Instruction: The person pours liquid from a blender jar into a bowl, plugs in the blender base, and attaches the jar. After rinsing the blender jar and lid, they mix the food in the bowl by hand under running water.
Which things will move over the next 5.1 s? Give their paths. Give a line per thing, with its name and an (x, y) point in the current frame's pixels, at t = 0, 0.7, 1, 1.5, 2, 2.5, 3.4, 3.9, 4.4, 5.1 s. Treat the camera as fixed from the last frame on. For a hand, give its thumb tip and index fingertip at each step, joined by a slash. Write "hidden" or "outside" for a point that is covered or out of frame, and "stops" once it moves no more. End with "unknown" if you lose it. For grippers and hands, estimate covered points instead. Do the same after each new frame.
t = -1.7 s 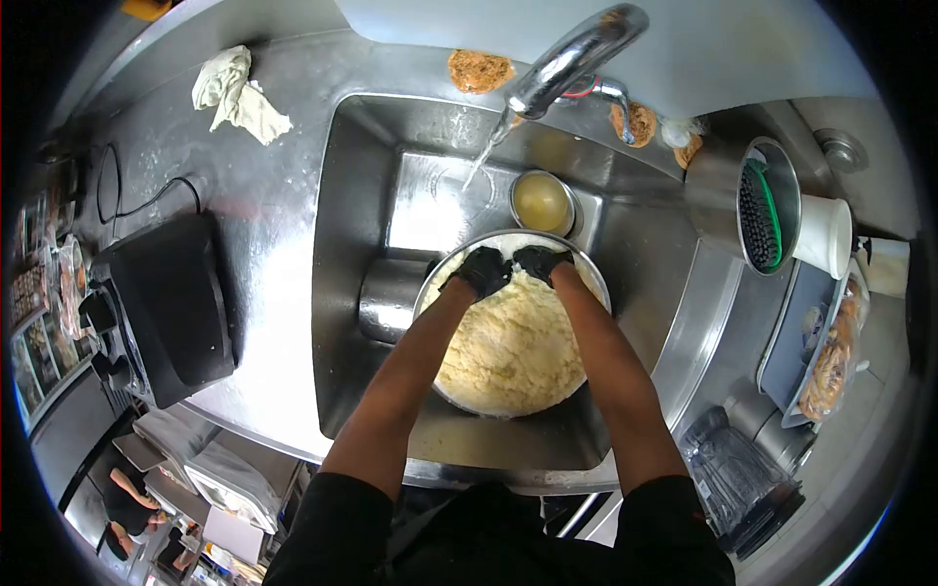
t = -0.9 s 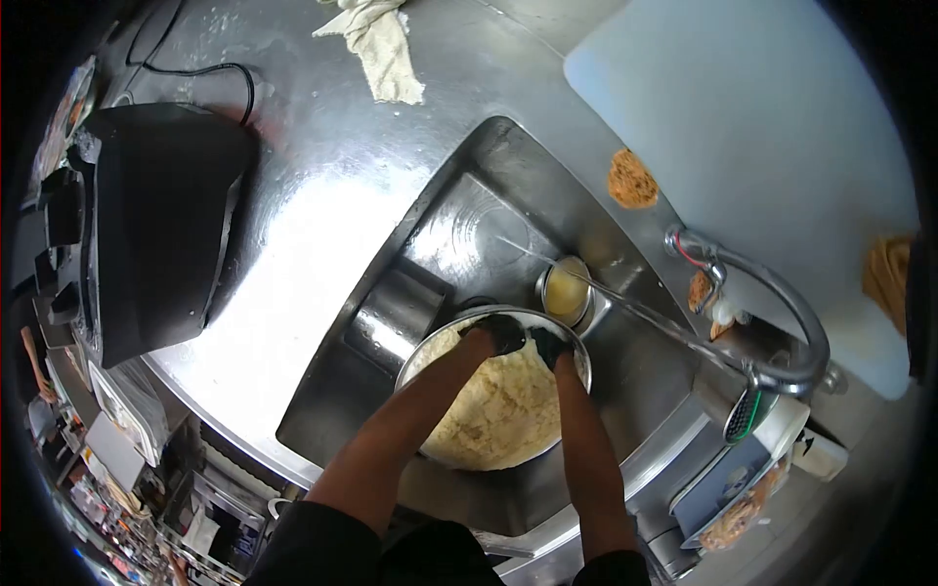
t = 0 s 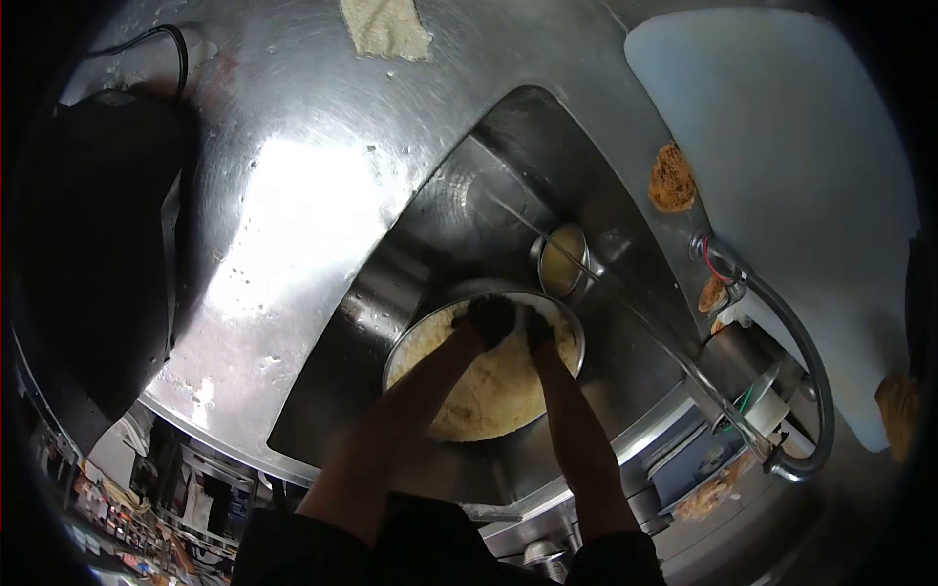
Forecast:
pale yellow food mixture: (487, 378) (483, 374) (484, 382) (483, 380) (483, 375) (483, 369) (483, 372) (489, 373) (482, 357) (477, 342)
left hand: (507, 314)/(502, 311) (505, 310)/(503, 305) (500, 333)/(499, 319) (514, 319)/(509, 287) (509, 314)/(504, 303) (498, 318)/(496, 309) (506, 312)/(500, 307) (462, 394)/(464, 379) (460, 402)/(471, 374) (484, 384)/(484, 360)
right hand: (512, 321)/(515, 305) (537, 294)/(526, 285) (555, 309)/(541, 301) (512, 321)/(509, 297) (508, 318)/(507, 294) (506, 300)/(497, 288) (509, 315)/(504, 295) (503, 409)/(504, 391) (480, 357)/(480, 340) (488, 332)/(492, 319)

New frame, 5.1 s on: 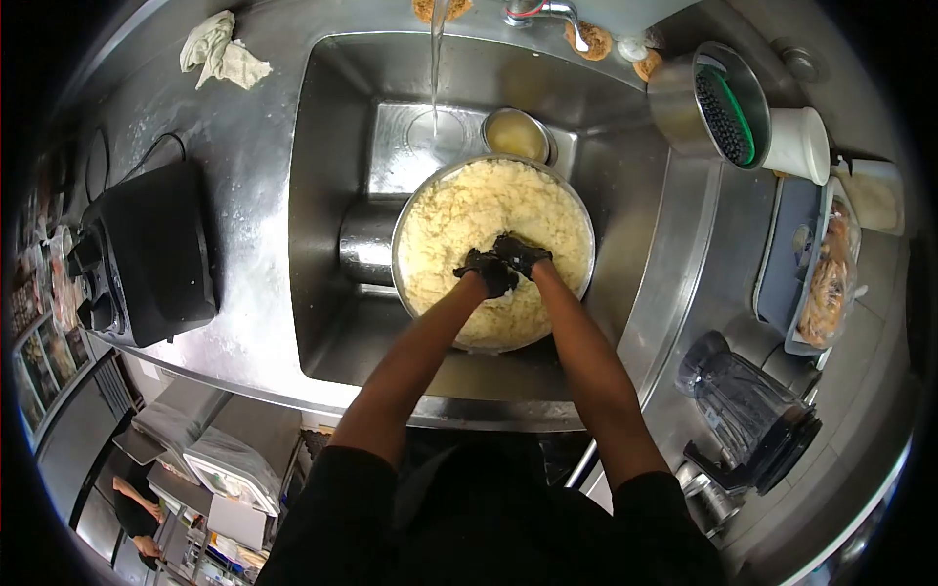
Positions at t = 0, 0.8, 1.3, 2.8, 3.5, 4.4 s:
left hand: (510, 279)/(504, 261) (492, 274)/(489, 272) (482, 244)/(481, 240) (510, 259)/(502, 259) (505, 259)/(497, 261) (504, 263)/(497, 265)
right hand: (505, 241)/(505, 230) (483, 243)/(494, 235) (477, 265)/(485, 251) (474, 268)/(478, 260) (477, 270)/(481, 263) unknown

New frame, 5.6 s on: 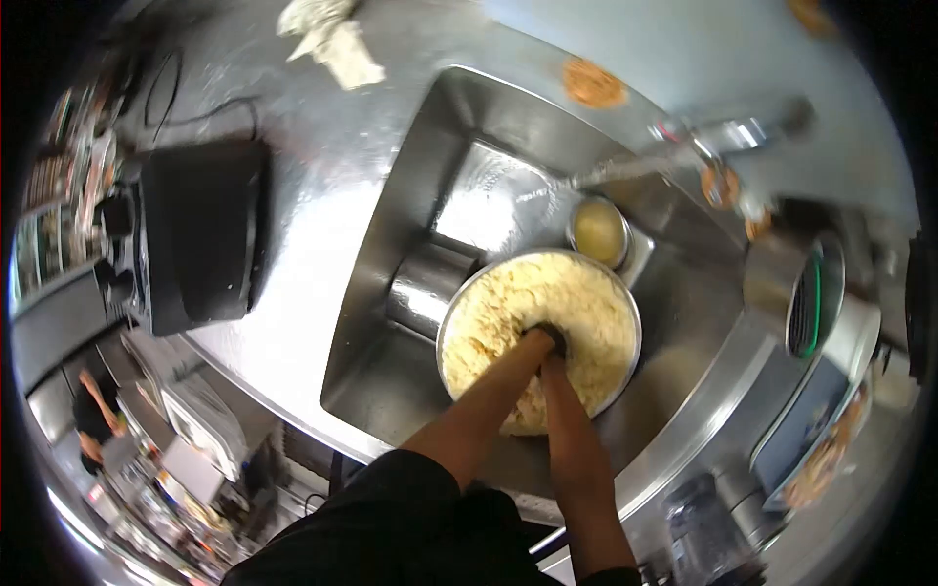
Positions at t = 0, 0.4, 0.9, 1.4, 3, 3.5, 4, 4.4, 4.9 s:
pale yellow food mixture: (539, 337) (552, 348) (555, 361) (556, 364) (537, 338) stops
left hand: (553, 348)/(546, 348) (564, 345)/(560, 349) (573, 345)/(566, 350) (573, 347)/(566, 352) (482, 284)/(488, 265) (479, 279)/(487, 263) (476, 281)/(484, 268) stops
right hand: (525, 355)/(535, 340) (532, 350)/(544, 334) (539, 357)/(552, 339) (538, 358)/(551, 336) (534, 328)/(533, 316) (527, 337)/(526, 320) (501, 331)/(507, 331) (538, 332)/(540, 336) (541, 336)/(543, 337)

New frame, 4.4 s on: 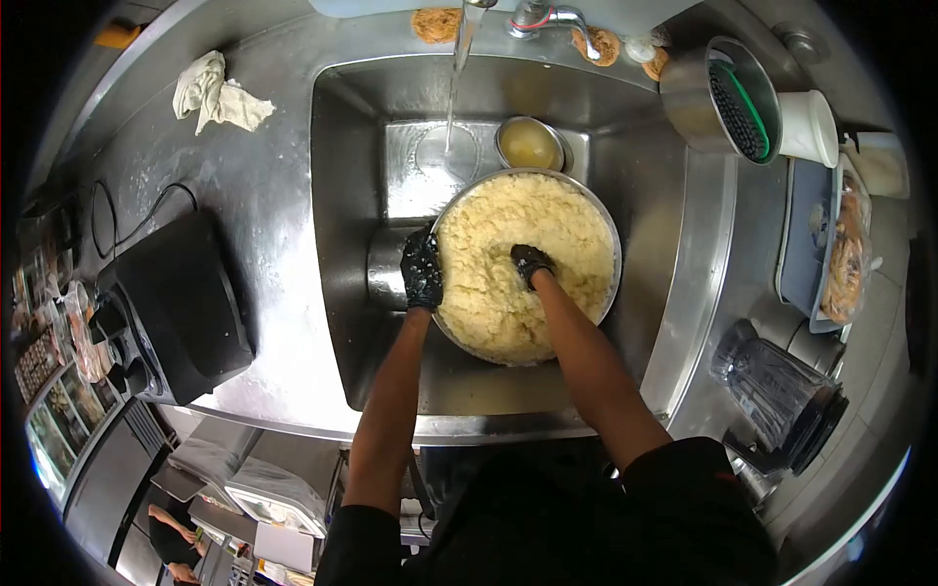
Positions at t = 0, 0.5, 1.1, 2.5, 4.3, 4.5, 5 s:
left hand: (432, 235)/(434, 224) (429, 235)/(433, 223) (434, 235)/(436, 225) (431, 236)/(434, 226) (427, 236)/(431, 224) (441, 228)/(438, 205) (482, 220)/(482, 184)
right hand: (521, 261)/(524, 265) (526, 264)/(528, 265) (499, 255)/(500, 250) (510, 289)/(516, 267) (546, 229)/(528, 234) (529, 218)/(512, 220) (543, 251)/(531, 245)

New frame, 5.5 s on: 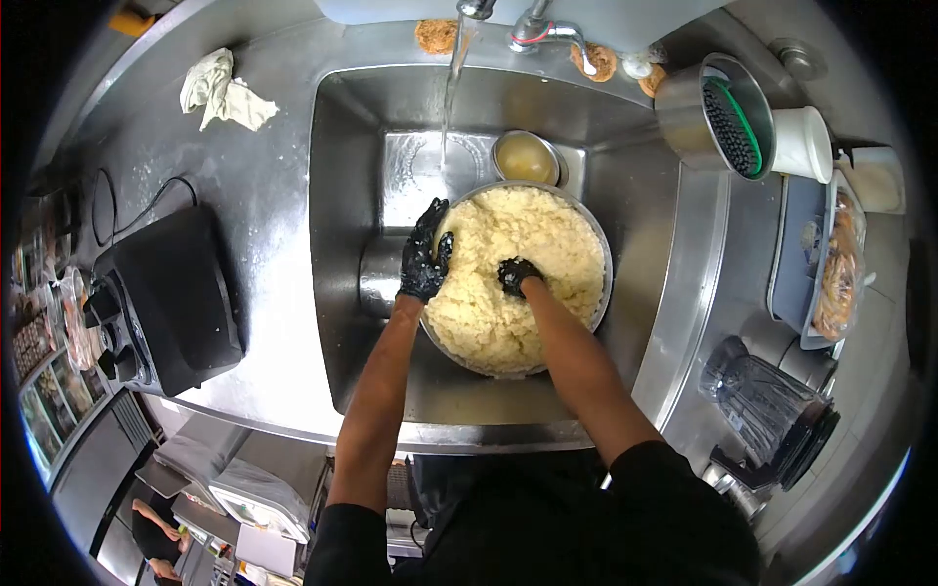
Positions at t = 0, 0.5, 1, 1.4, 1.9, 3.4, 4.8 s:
left hand: (451, 231)/(446, 203) (444, 228)/(440, 201) (419, 287)/(415, 266) (436, 292)/(418, 271) (420, 254)/(420, 238) (449, 265)/(444, 239) (426, 261)/(424, 239)
right hand: (504, 279)/(507, 275) (501, 265)/(501, 262) (479, 310)/(471, 293) (493, 340)/(488, 326) (504, 276)/(499, 269) (448, 302)/(445, 286) (507, 287)/(503, 273)

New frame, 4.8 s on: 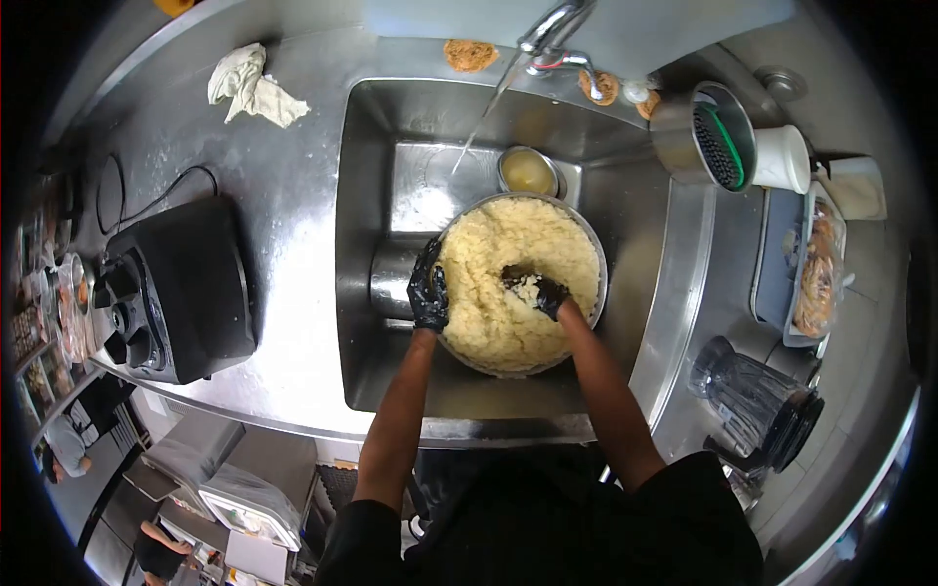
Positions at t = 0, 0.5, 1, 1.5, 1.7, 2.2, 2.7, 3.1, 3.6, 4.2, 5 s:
pale yellow food mixture: (520, 284) (526, 284) (510, 285) (513, 285) (513, 286) (517, 283) (528, 284) (540, 283) (515, 283) stops
right hand: (512, 290)/(508, 277) (468, 332)/(466, 313) (512, 281)/(505, 273) (515, 283)/(504, 271) (514, 283)/(508, 275) (519, 272)/(508, 276) (453, 301)/(453, 271) (488, 320)/(493, 291) (501, 267)/(487, 248) (475, 272)/(479, 253) (495, 275)/(502, 277)

